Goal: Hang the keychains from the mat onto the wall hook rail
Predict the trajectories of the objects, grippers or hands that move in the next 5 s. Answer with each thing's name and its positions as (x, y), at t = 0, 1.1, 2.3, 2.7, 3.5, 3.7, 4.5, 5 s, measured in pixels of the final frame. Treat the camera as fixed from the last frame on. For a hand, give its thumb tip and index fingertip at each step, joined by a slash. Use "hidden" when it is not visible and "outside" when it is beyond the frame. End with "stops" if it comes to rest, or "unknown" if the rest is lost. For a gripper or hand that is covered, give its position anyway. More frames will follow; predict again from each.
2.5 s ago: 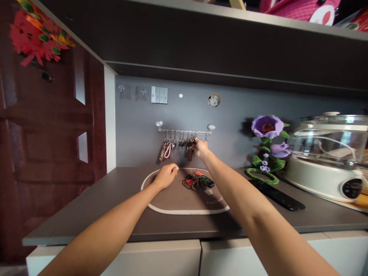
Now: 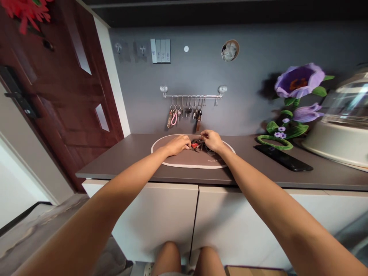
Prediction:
small ring of keys: (200, 145) (198, 143) (198, 137) (200, 132) (209, 126) (210, 126) (203, 127) (206, 120)
left hand: (189, 147)/(190, 149) (191, 124)/(189, 127) (184, 114)/(186, 116) (184, 121)/(187, 119) (195, 127)/(193, 130) (196, 123)/(195, 126) (198, 126)/(197, 131) (196, 123)/(196, 128)
right hand: (203, 137)/(199, 135) (200, 136)/(197, 135) (198, 129)/(197, 130) (201, 125)/(200, 125) (210, 119)/(208, 121) (211, 119)/(209, 121) (205, 121)/(204, 124) (208, 111)/(208, 115)

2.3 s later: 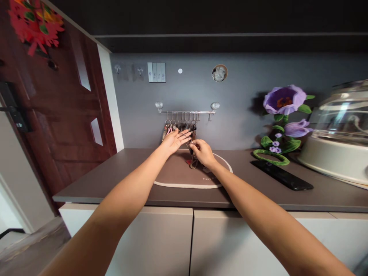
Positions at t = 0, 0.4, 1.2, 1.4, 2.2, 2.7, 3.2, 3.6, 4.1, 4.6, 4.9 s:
small ring of keys: (192, 153) (194, 147) (202, 142) (203, 142) (196, 142) (199, 135) (200, 125) (199, 125) (198, 125) stops
left hand: (178, 129)/(179, 131) (178, 136)/(181, 134) (189, 142)/(187, 145) (190, 138)/(188, 141) (192, 141)/(191, 147) (189, 139)/(190, 143) stops
right hand: (191, 144)/(190, 145) (194, 140)/(194, 140) (203, 134)/(202, 137) (204, 134)/(203, 136) (198, 137)/(197, 139) (200, 126)/(201, 130) (199, 115)/(201, 119) (199, 115)/(200, 118) (199, 118)/(200, 118) (199, 117)/(200, 118) (199, 121)/(201, 120)

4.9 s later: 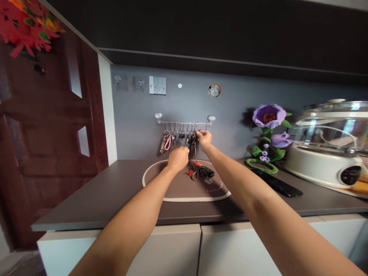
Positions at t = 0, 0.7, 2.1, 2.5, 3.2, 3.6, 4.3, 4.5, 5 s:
black car key fob with braided loop and keys: (201, 172) (201, 172) (199, 165) (200, 160) (198, 156) (194, 160) (198, 161) (198, 157) (203, 142)
left hand: (188, 151)/(187, 154) (192, 159)/(193, 160) (191, 158)/(193, 159) (193, 156)/(194, 153) (191, 146)/(190, 147) (191, 145)/(189, 147) (196, 148)/(194, 148) (194, 147)/(193, 147) (190, 148)/(191, 149)
right hand: (197, 132)/(199, 131) (203, 158)/(204, 158) (203, 158)/(202, 156) (206, 153)/(204, 151) (204, 153)/(203, 150) (200, 154)/(199, 149) (200, 149)/(199, 152) (202, 145)/(201, 148) (206, 131)/(206, 133)

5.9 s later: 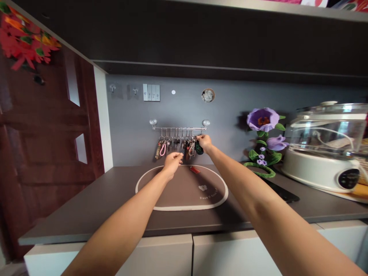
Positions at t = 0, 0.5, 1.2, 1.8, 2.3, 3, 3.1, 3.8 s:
key with red tag: (195, 170) (195, 170) (192, 169) (192, 172) (187, 174) (187, 168) (187, 167) (195, 159)
left hand: (182, 154)/(183, 156) (183, 156)/(183, 156) (184, 164)/(185, 164) (184, 169)/(186, 168) (186, 168)/(188, 169) (185, 161)/(186, 161) stops
right hand: (197, 137)/(196, 139) (202, 142)/(200, 141) (194, 166)/(192, 166) (190, 170)/(189, 170) (187, 169)/(190, 169) (188, 164)/(189, 163) (188, 163)/(189, 162) (196, 153)/(198, 155)

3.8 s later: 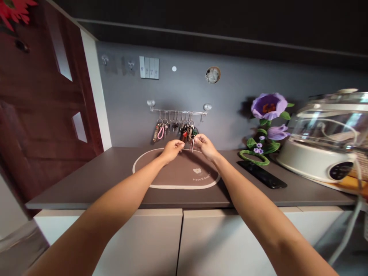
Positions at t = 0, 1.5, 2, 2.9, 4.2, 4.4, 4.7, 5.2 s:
keychain with brown leather strap: (183, 134) (183, 134) (183, 134) (183, 134) (179, 128) (179, 124) (180, 120) (173, 158)
black car key fob with braided loop and keys: (191, 133) (191, 133) (191, 133) (191, 133) (192, 126) (191, 122) (192, 116) (193, 153)
key with red tag: (193, 143) (204, 126) (204, 126) (202, 126) hidden hidden hidden (197, 140)
keychain with pink loop: (161, 132) (161, 132) (161, 132) (162, 128) (169, 123) (171, 118) (172, 114) (165, 152)
small bunch of dark-headed keys: (175, 126) (175, 126) (175, 126) (175, 126) (175, 123) (176, 118) (177, 112) (172, 149)
left hand: (185, 145)/(185, 145) (185, 147)/(183, 138) (173, 158)/(163, 129) (164, 133)/(157, 125) (171, 115)/(174, 115) (173, 111)/(175, 109) (173, 107)/(177, 107) (169, 141)/(170, 141)
right hand: (194, 138)/(196, 139) (206, 129)/(207, 126) (190, 154)/(203, 131) (198, 127)/(206, 124) (196, 119)/(190, 118) (194, 115)/(190, 112) (195, 110)/(192, 108) (191, 141)/(190, 143)

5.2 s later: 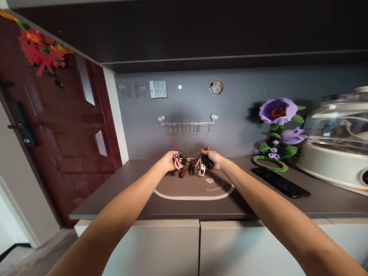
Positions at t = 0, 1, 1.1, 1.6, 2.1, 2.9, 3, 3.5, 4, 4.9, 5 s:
keychain with brown leather strap: (185, 169) (179, 176) stops
black car key fob with braided loop and keys: (204, 163) (208, 170) stops
key with red tag: (206, 150) hidden hidden hidden hidden (217, 167) stops
keychain with pink loop: (177, 163) (171, 172) stops
small ring of silver keys: hidden hidden hidden hidden hidden hidden hidden (167, 164) (166, 162) (172, 157) (172, 157)
left hand: (179, 153)/(180, 153) (171, 151)/(167, 156) (168, 149)/(162, 162) (156, 156)/(155, 174) (166, 147)/(165, 156) (171, 163)/(171, 163) (170, 163)/(171, 164) (167, 157)/(169, 160) (164, 150)/(166, 152) (168, 154)/(169, 154) (169, 154)/(170, 154)
right hand: (201, 151)/(200, 153) (193, 155)/(191, 160) (191, 150)/(191, 167) (199, 156)/(201, 176) (181, 145)/(182, 158) (175, 160)/(174, 159) (175, 160)/(174, 159) (174, 161)/(172, 161) (169, 156)/(169, 154) (173, 148)/(173, 151) (174, 148)/(173, 151)

